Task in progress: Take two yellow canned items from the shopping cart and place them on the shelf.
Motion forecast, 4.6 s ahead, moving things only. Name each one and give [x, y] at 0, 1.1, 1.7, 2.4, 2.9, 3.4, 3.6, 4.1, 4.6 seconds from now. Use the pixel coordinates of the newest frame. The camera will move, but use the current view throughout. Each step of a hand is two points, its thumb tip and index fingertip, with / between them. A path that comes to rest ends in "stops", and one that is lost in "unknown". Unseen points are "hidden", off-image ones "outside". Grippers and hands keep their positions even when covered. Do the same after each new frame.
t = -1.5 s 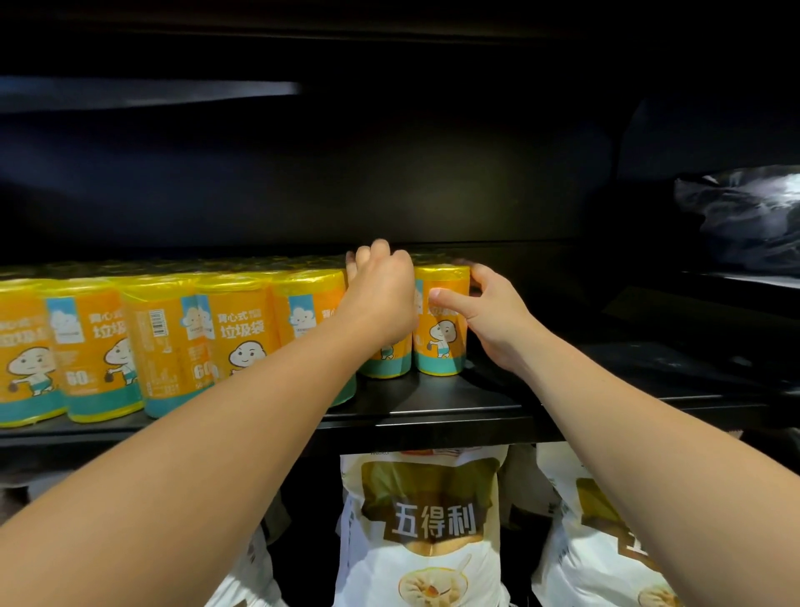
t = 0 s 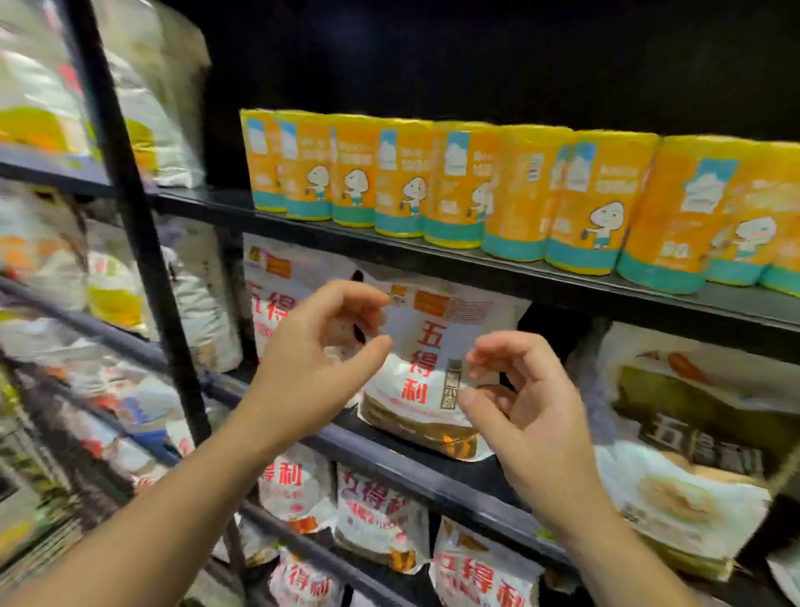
yellow garbage bag roll: hidden [7, 534] [7, 534] [2, 545] [22, 549] [20, 540] outside outside [35, 445]
left hand: [395, 336]/[394, 306] outside outside outside outside outside outside outside outside
right hand: [457, 395]/[473, 353] outside outside [14, 551]/[5, 529] [28, 563]/[31, 537] outside/[11, 552] outside outside outside/[55, 440]

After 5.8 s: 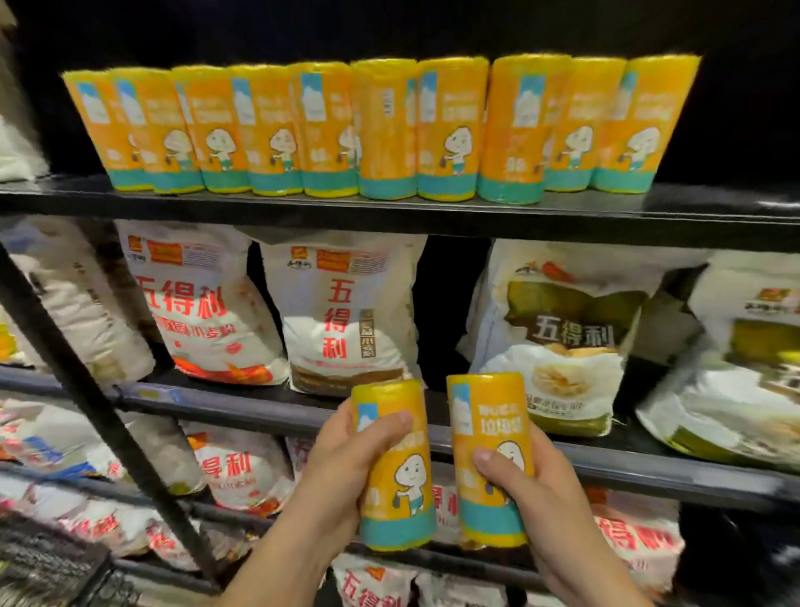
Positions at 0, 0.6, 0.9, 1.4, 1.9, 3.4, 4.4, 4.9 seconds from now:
yellow garbage bag roll: [394, 464] [592, 291] [666, 135] [661, 71] [617, 115] [594, 133] stops
yellow garbage bag roll: [491, 458] [717, 307] outside [769, 80] [683, 125] stops
left hand: [417, 427]/[403, 408] [648, 252]/[610, 219] [754, 80]/[677, 43] outside [707, 25]/[599, 40] [647, 89]/[613, 42] [632, 91]/[624, 39] [625, 95]/[627, 41]
right hand: [477, 461]/[474, 417] [707, 307]/[687, 271] [760, 148]/[778, 104] [729, 60]/[798, 16] [646, 114]/[717, 72] [659, 72]/[709, 10] [670, 97]/[681, 54] [671, 96]/[688, 49]

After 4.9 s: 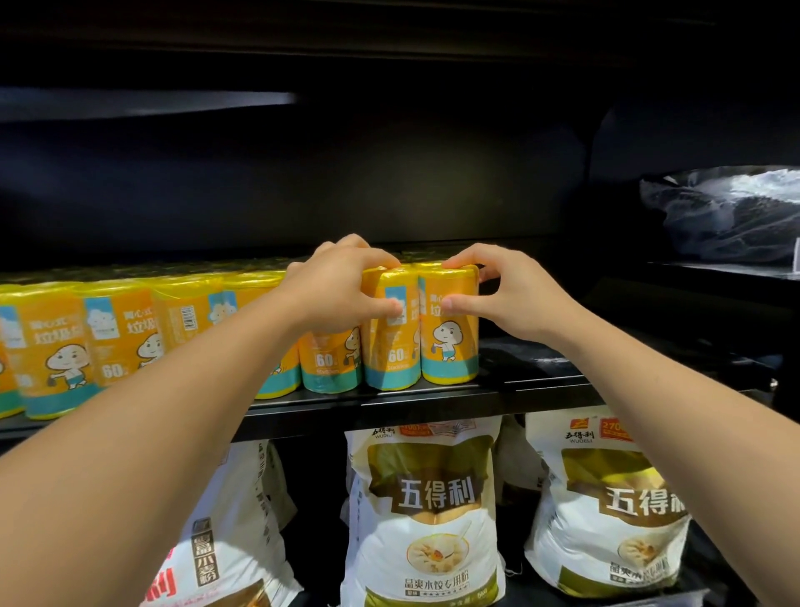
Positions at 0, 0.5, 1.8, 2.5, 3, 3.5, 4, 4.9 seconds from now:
yellow garbage bag roll: [331, 345] [331, 345] [331, 345] [331, 345] [331, 345] [322, 334] stops
left hand: [406, 300]/[402, 256] [390, 302]/[401, 254] [398, 300]/[401, 256] [400, 302]/[396, 255] [377, 299]/[357, 252] [362, 299]/[341, 264] [346, 303]/[342, 262] [336, 311]/[341, 262]
right hand: [441, 298]/[444, 264] [446, 298]/[443, 263] [446, 298]/[443, 263] [447, 299]/[442, 259] [435, 297]/[440, 259] [373, 292]/[372, 256] [373, 295]/[373, 264] [372, 296]/[372, 265]

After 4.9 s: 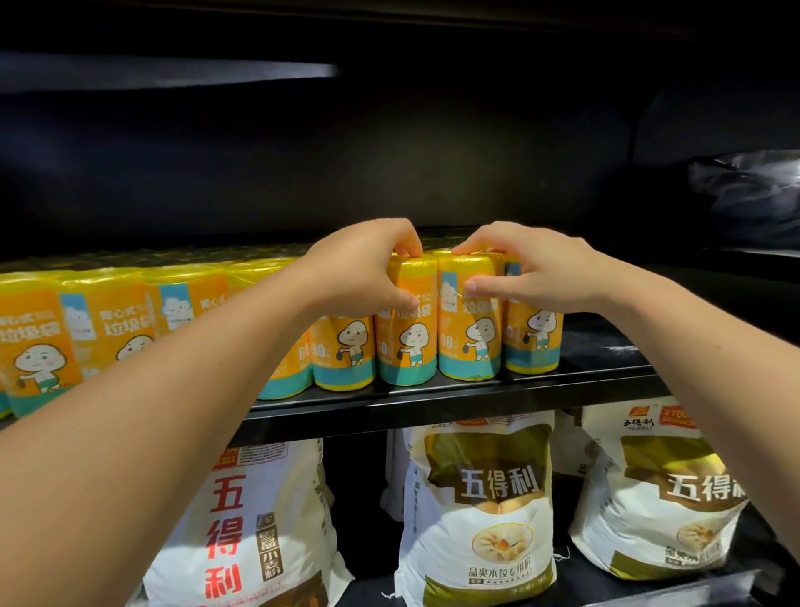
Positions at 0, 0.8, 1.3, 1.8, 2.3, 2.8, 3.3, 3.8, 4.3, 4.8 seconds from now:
yellow garbage bag roll: [470, 317] [447, 318] stops
yellow garbage bag roll: [408, 322] [404, 319] [402, 323] [401, 323] [394, 331] stops
yellow garbage bag roll: [275, 328] [275, 328] [275, 328] [275, 328] [254, 334] stops
left hand: [423, 299]/[424, 247] [367, 281]/[341, 246] [358, 289]/[342, 250] [351, 290]/[342, 239] [291, 292]/[273, 250] [270, 298]/[280, 256] [297, 293]/[279, 251] [278, 300]/[278, 253] stops
right hand: [461, 283]/[453, 250] [428, 277]/[413, 231] [384, 289]/[371, 246] [381, 292]/[369, 248] [333, 294]/[315, 237] [321, 301]/[311, 250] [321, 301]/[312, 251] [323, 300]/[312, 250] [321, 301]/[314, 253] [320, 302]/[315, 256]

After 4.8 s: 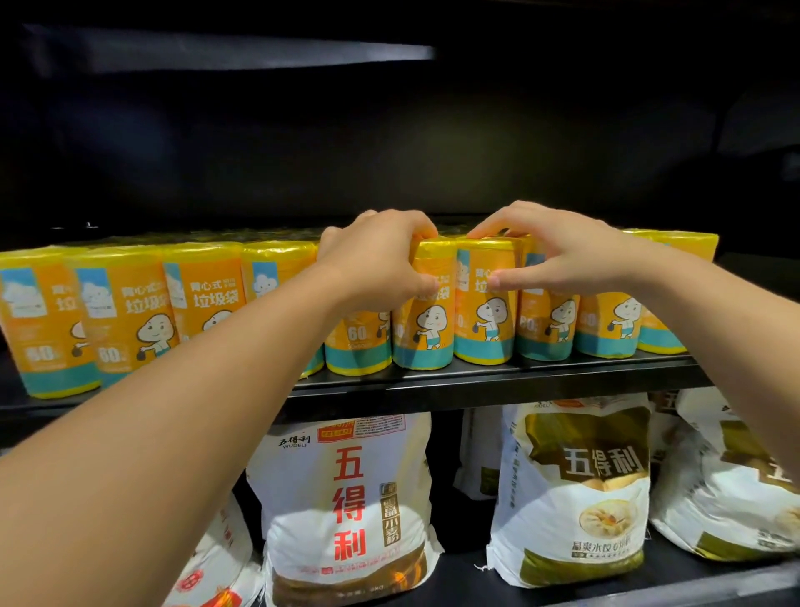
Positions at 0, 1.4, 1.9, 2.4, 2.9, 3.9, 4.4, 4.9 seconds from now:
yellow garbage bag roll: [358, 325] [358, 308] [356, 309] [355, 309] [354, 308] stops
yellow garbage bag roll: [284, 294] [284, 294] [284, 294] [284, 294] [284, 294] [279, 313] stops
yellow garbage bag roll: [206, 294] [206, 294] [206, 294] [206, 294] [206, 294] [206, 294] [206, 294] [194, 317]
left hand: [445, 273]/[437, 224] [397, 273]/[358, 237] [374, 279]/[369, 230] [361, 282]/[366, 233] [363, 281]/[368, 231] [297, 278]/[297, 236] [285, 281]/[294, 236] [227, 245]/[221, 200]
right hand: [483, 277]/[469, 233] [410, 273]/[389, 223] [407, 275]/[389, 229] [406, 275]/[389, 230] [405, 280]/[387, 233] [340, 276]/[329, 231] [343, 276]/[331, 229] [333, 277]/[324, 229]

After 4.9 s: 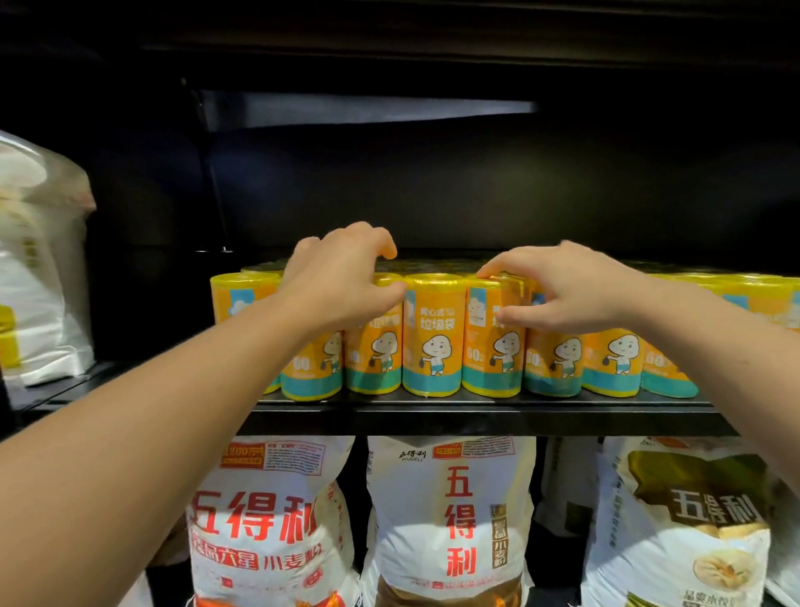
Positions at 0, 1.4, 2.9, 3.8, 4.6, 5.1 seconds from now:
yellow garbage bag roll: [494, 337] [473, 338] stops
yellow garbage bag roll: [374, 337] [371, 336] [366, 334] [364, 334] [360, 334] [358, 346]
yellow garbage bag roll: [311, 350] [311, 350] [304, 338] [301, 337] stops
yellow garbage bag roll: [241, 304] [241, 304] [241, 304] [241, 304] [241, 304] [226, 335]
left hand: [409, 278]/[397, 240] [384, 267]/[366, 229] [318, 312]/[319, 264] [302, 313]/[321, 262] [290, 303]/[296, 243] [266, 301]/[258, 266]
right hand: [490, 309]/[475, 266] [415, 303]/[415, 270] [361, 308]/[360, 266] [360, 309]/[357, 269] [350, 307]/[349, 261] [283, 307]/[276, 262]

